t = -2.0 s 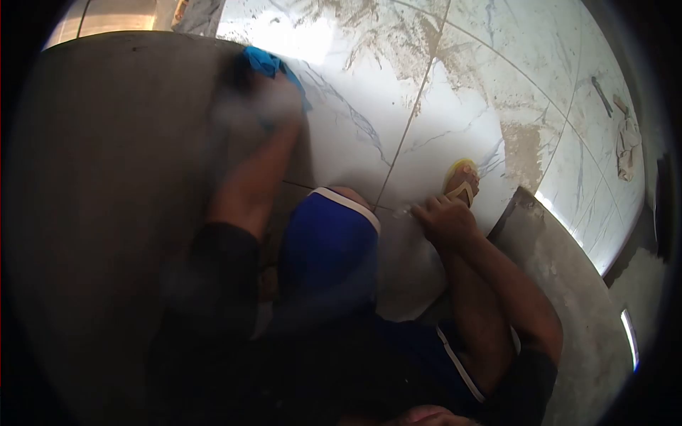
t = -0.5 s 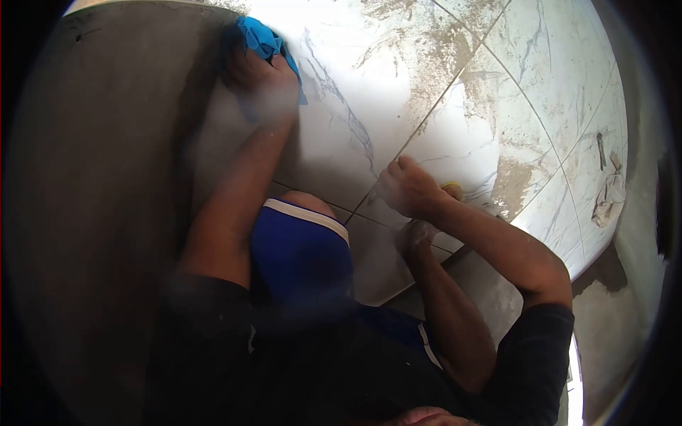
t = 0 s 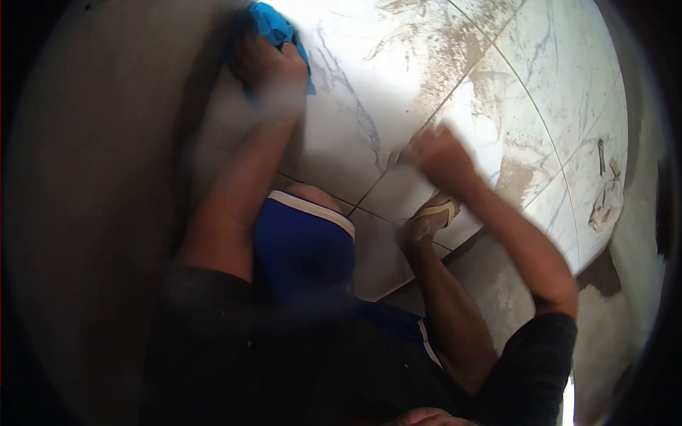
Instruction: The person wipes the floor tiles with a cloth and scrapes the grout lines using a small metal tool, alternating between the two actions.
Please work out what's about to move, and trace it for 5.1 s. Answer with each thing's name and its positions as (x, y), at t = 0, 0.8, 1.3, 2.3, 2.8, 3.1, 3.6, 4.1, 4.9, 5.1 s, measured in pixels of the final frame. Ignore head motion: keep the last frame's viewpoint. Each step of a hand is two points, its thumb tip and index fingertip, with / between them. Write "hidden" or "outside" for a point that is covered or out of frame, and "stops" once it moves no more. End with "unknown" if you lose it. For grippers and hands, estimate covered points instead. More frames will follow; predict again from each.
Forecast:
blue cloth: (275, 32) (277, 34) (277, 33) (284, 48) (299, 63) (298, 61) (303, 62) (282, 45) (282, 43) (318, 176)
small metal scraper: (394, 160) (436, 117) (419, 143) (449, 117) (359, 213) (365, 211) (413, 155) (370, 201) (487, 217) (489, 239)
left hand: (288, 42)/(262, 28) (289, 40)/(263, 26) (290, 40)/(263, 27) (284, 40)/(255, 25) (282, 42)/(245, 21) (282, 43)/(246, 19) (284, 43)/(245, 20) (291, 39)/(258, 24) (290, 59)/(269, 44) (344, 139)/(347, 119)
right hand: (422, 152)/(421, 147) (456, 119)/(452, 113) (442, 136)/(441, 132) (463, 126)/(454, 119) (369, 220)/(374, 218) (374, 217)/(379, 215) (427, 167)/(428, 164) (382, 204)/(388, 202) (505, 228)/(502, 219) (485, 252)/(488, 244)

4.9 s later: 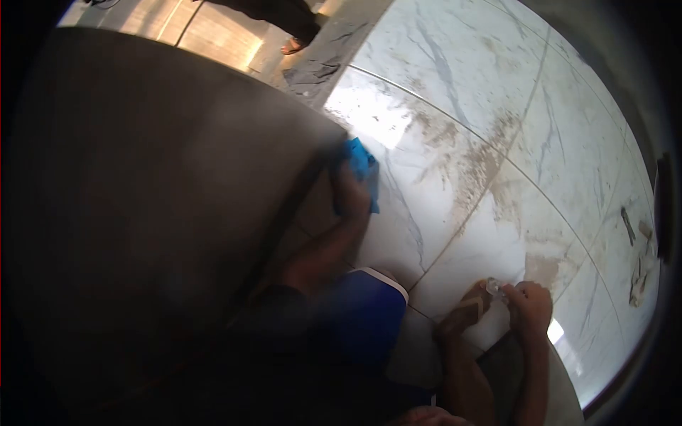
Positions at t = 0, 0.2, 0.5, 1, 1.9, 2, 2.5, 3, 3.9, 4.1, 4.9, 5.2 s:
blue cloth: (362, 165) (374, 261) (454, 239) (430, 274) (489, 90) (490, 102) (380, 160) stops
small metal scraper: (496, 289) (511, 324) (501, 328) (497, 332) (502, 318) (504, 301) (492, 195) (510, 168) (502, 172) (487, 203) (496, 178) (519, 136)
left hand: (366, 177)/(354, 164) (396, 238)/(399, 223) (440, 239)/(453, 236) (418, 273)/(431, 272) (497, 104)/(491, 90) (487, 119)/(483, 99) (384, 172)/(369, 154) stops
right hand: (513, 297)/(508, 288) (507, 336)/(511, 329) (497, 339)/(500, 334) (491, 343)/(494, 336) (497, 328)/(498, 323) (499, 312)/(498, 310) (492, 195)/(485, 207) (506, 176)/(503, 189) (499, 179)/(505, 184) (482, 217)/(486, 217) (510, 173)/(504, 170) (535, 137)/(525, 131)

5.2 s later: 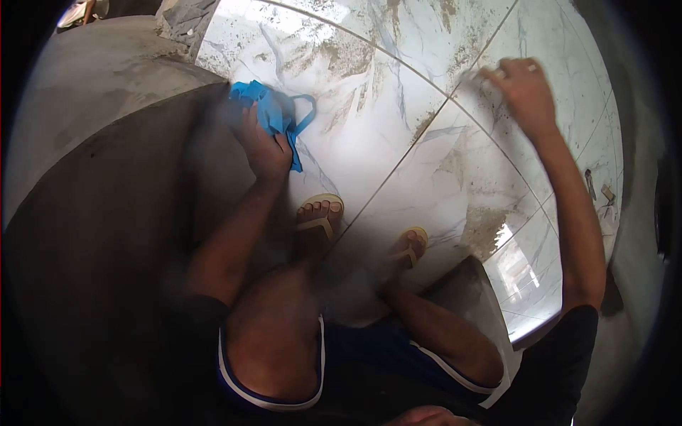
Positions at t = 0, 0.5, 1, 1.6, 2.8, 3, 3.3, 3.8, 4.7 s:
small metal scraper: (474, 80) (468, 92) (440, 112) (430, 135) (463, 94) (416, 158) (416, 149) (394, 175) (395, 185)
right hand: (499, 87)/(486, 75) (478, 104)/(469, 96) (458, 121)/(447, 116) (453, 129)/(447, 126) (479, 103)/(470, 98) (441, 144)/(435, 142) (432, 148)/(433, 148) (411, 167)/(415, 170) (412, 175)/(415, 175)

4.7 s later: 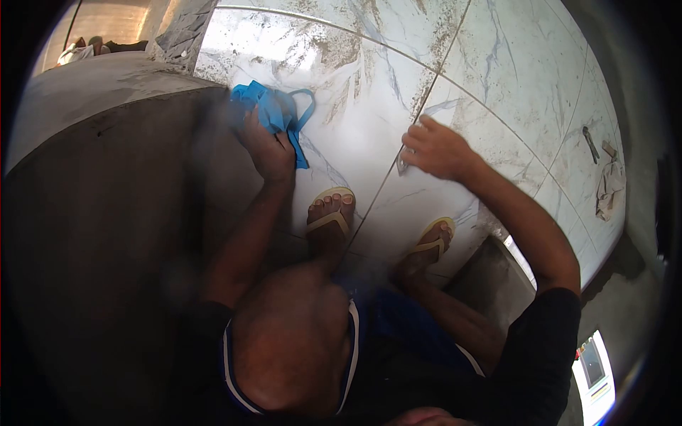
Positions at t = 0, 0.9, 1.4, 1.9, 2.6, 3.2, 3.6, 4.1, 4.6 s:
blue cloth: hidden (271, 109) (271, 110) (270, 109) (270, 110) (273, 112) (388, 192) (467, 40) outside
small metal scraper: (403, 163) (398, 166) (417, 116) (407, 163) (438, 94) (428, 110) (467, 220) (457, 223) (444, 232)
right hand: (418, 150)/(421, 149) (416, 159)/(415, 160) (429, 123)/(430, 123) (421, 155)/(424, 156) (456, 97)/(448, 95) (451, 116)/(441, 113) (487, 223)/(476, 216) (470, 230)/(465, 220) (457, 239)/(453, 229)

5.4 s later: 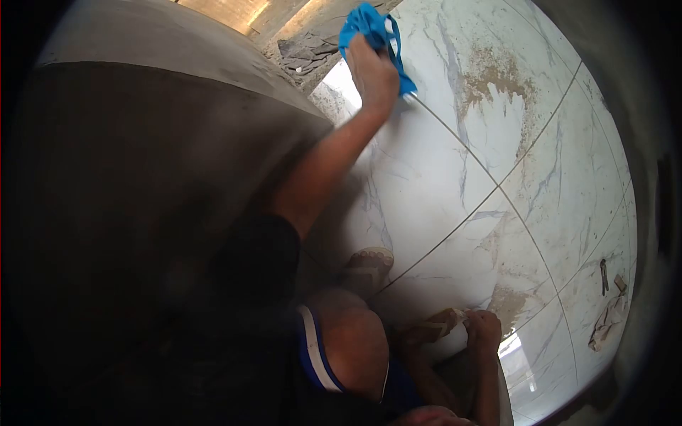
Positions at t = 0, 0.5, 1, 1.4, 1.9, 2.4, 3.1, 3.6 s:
blue cloth: (371, 40) (320, 70) (345, 90) (342, 88) (350, 76) (431, 139) (358, 145) (362, 131)
small metal scraper: (461, 315) (453, 315) (459, 314) (464, 314) (470, 316) (470, 299) (434, 212) (466, 196)
left hand: (383, 52)/(367, 40) (330, 71)/(314, 67) (351, 95)/(330, 85) (346, 88)/(323, 81) (358, 70)/(336, 60) (418, 165)/(437, 143) (363, 168)/(365, 146) (366, 153)/(364, 131)
right hand: (465, 323)/(466, 314) (460, 326)/(461, 315) (463, 324)/(466, 312) (468, 323)/(470, 311) (471, 326)/(475, 314) (473, 312)/(475, 298) (439, 229)/(441, 213) (468, 210)/(472, 197)

